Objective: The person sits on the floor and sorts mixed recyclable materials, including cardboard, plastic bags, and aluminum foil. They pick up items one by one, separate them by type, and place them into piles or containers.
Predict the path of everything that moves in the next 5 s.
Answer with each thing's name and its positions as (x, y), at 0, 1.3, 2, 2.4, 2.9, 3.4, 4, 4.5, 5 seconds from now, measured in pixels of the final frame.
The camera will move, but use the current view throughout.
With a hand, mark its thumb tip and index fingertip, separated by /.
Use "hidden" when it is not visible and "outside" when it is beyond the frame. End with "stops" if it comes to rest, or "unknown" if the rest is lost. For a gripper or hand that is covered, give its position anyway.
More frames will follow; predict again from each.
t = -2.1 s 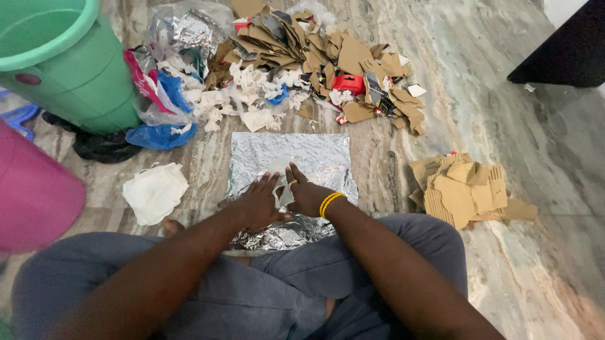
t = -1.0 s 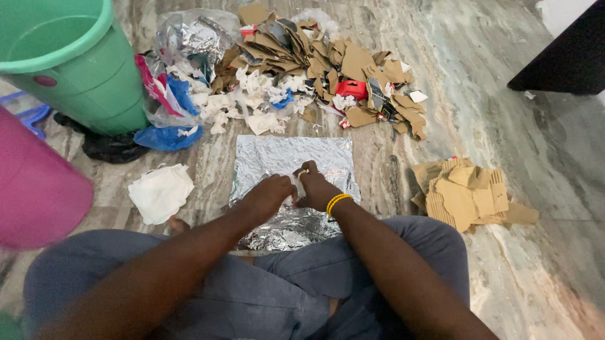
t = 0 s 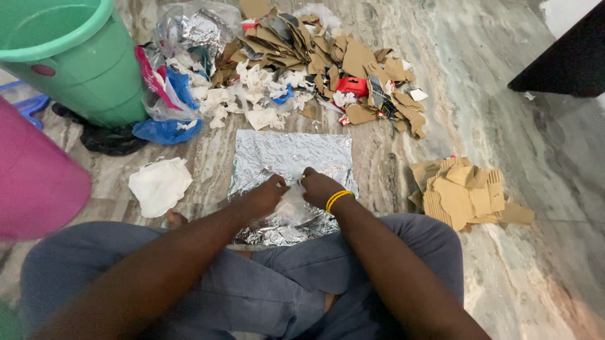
flat white paper piece: (262, 118) (262, 118) (262, 118) (262, 118) (262, 118) (262, 118) (266, 115) (268, 102) (285, 99)
left hand: (283, 200)/(290, 189) (279, 195)/(285, 189) (262, 137)/(265, 124) (259, 132)/(258, 121) (253, 127)/(251, 118) (262, 146)/(260, 127) (250, 126)/(250, 112) (258, 96)/(260, 98) (271, 84)/(274, 91)
right hand: (308, 195)/(304, 187) (302, 184)/(304, 176) (290, 157)/(286, 146) (272, 125)/(267, 118) (281, 126)/(279, 121) (286, 145)/(286, 127) (289, 118)/(292, 103) (277, 94)/(282, 89) (300, 90)/(295, 85)

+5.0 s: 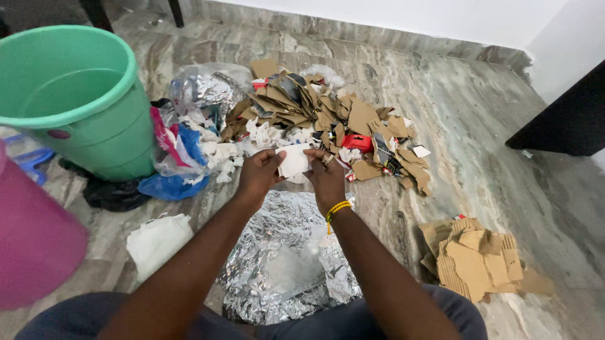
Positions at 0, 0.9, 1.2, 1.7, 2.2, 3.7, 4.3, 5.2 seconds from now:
flat white paper piece: (294, 161) (173, 230) (166, 249) (164, 266) (157, 261) stops
small white paper scrap: hidden (294, 184) (294, 184) (294, 184) (294, 184) (290, 167) (312, 186) (315, 245)
left hand: (283, 153)/(285, 159) (145, 238)/(154, 229) (148, 269)/(151, 250) (144, 278)/(145, 268) (152, 230)/(152, 224) (284, 177)/(281, 164) (307, 183)/(310, 179) (308, 244)/(305, 236)
right hand: (312, 159)/(307, 154) (173, 240)/(170, 228) (171, 273)/(171, 246) (169, 293)/(169, 273) (184, 267)/(177, 254) (299, 177)/(295, 167) (319, 185)/(315, 174) (329, 244)/(322, 236)

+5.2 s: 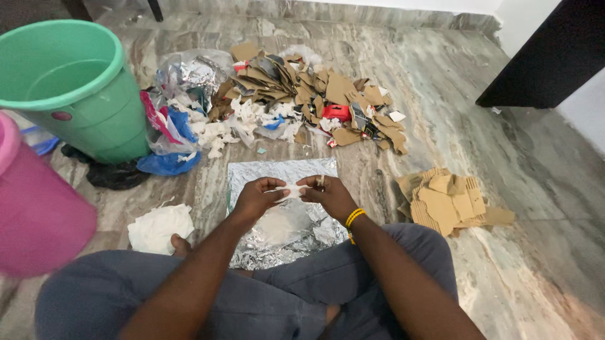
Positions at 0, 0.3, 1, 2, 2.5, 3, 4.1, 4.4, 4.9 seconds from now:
small white paper scrap: (292, 192) (293, 197) (258, 164) (149, 236) (142, 223) hidden hidden hidden hidden
translucent white plastic bag: (246, 132) (246, 132) (246, 132) (246, 132) (246, 132) (246, 132) (238, 84) (227, 95) (219, 79)
left hand: (287, 192)/(284, 187) (287, 196)/(285, 193) (255, 170)/(256, 163) (146, 245)/(147, 238) (128, 210)/(134, 210) (233, 133)/(236, 128) (219, 76)/(222, 70) (207, 87)/(209, 87) (196, 66)/(214, 59)
right hand: (305, 191)/(299, 186) (303, 198)/(298, 192) (259, 173)/(258, 163) (161, 243)/(154, 234) (167, 220)/(155, 214) (249, 174)/(243, 167) (233, 144)/(229, 117) (261, 142)/(259, 117) (281, 138)/(281, 138)

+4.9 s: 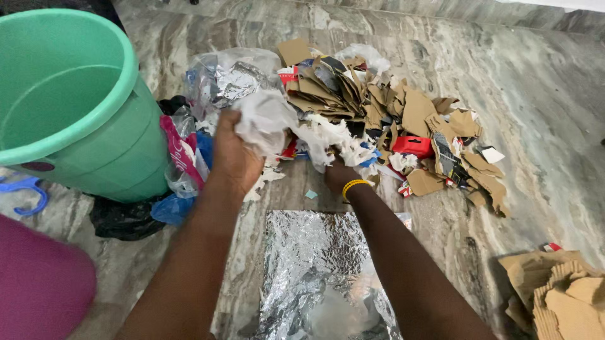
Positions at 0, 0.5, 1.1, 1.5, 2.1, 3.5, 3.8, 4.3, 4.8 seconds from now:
translucent white plastic bag: (268, 121) (276, 121) (304, 147) (331, 130) (366, 277) (338, 299) (346, 296) (333, 290) (332, 279)
left hand: (238, 108)/(263, 94) (239, 133)/(234, 116) (285, 126)/(294, 125) (322, 168)/(293, 115) (358, 295)/(345, 252) outside/(344, 281) (341, 336)/(347, 281) outside/(339, 278) outside/(336, 281)
right hand: (330, 175)/(330, 173) (339, 159)/(342, 154) (315, 170)/(344, 124) (364, 146)/(365, 125) (434, 300)/(399, 266) (354, 315)/(360, 276) outside/(373, 274) (350, 339)/(351, 282) (344, 336)/(350, 290)

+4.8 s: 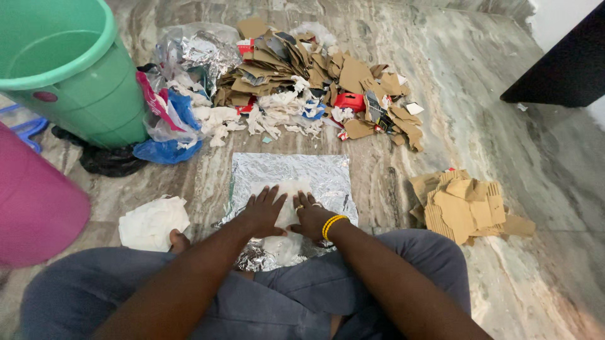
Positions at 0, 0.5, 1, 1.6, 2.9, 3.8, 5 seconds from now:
crumpled white tissue scrap: hidden hidden hidden (276, 99) (244, 93) (268, 95) (270, 113)
left hand: (284, 236)/(284, 193) (293, 230)/(283, 182) (288, 202)/(281, 170) (249, 160)/(242, 131) (216, 104)/(219, 101) (236, 99)/(212, 85) (264, 117)/(270, 108)
right hand: (290, 229)/(296, 201) (287, 212)/(295, 197) (305, 183)/(305, 177) (277, 166)/(275, 152) (249, 94)/(265, 93) (279, 93)/(282, 97) (283, 112)/(287, 104)

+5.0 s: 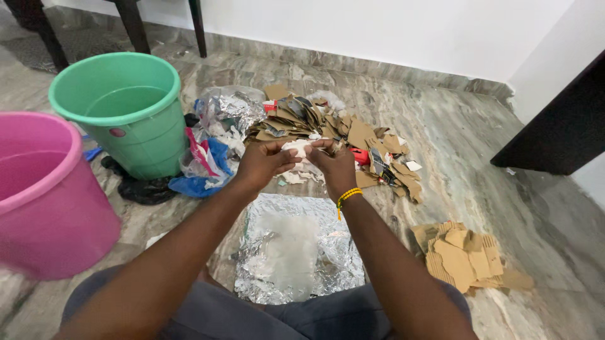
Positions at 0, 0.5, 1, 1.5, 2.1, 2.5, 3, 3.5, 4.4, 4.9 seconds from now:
crumpled white tissue scrap: (298, 149) (199, 197) (171, 246) (172, 247) (176, 253) (175, 250) (176, 251) (172, 239) stops
left hand: (293, 152)/(297, 146) (187, 195)/(191, 187) (166, 257)/(169, 248) (167, 263)/(171, 247) (179, 271)/(185, 252) (176, 265)/(176, 246) (176, 274)/(174, 248) (161, 237)/(163, 207) (291, 182)/(293, 157) (285, 179)/(278, 161)
right hand: (309, 149)/(312, 144) (213, 197)/(210, 192) (186, 247)/(175, 242) (183, 249)/(180, 245) (176, 262)/(178, 253) (178, 257)/(174, 252) (186, 255)/(178, 253) (206, 233)/(197, 235) (307, 174)/(304, 171) (306, 156)/(312, 155)

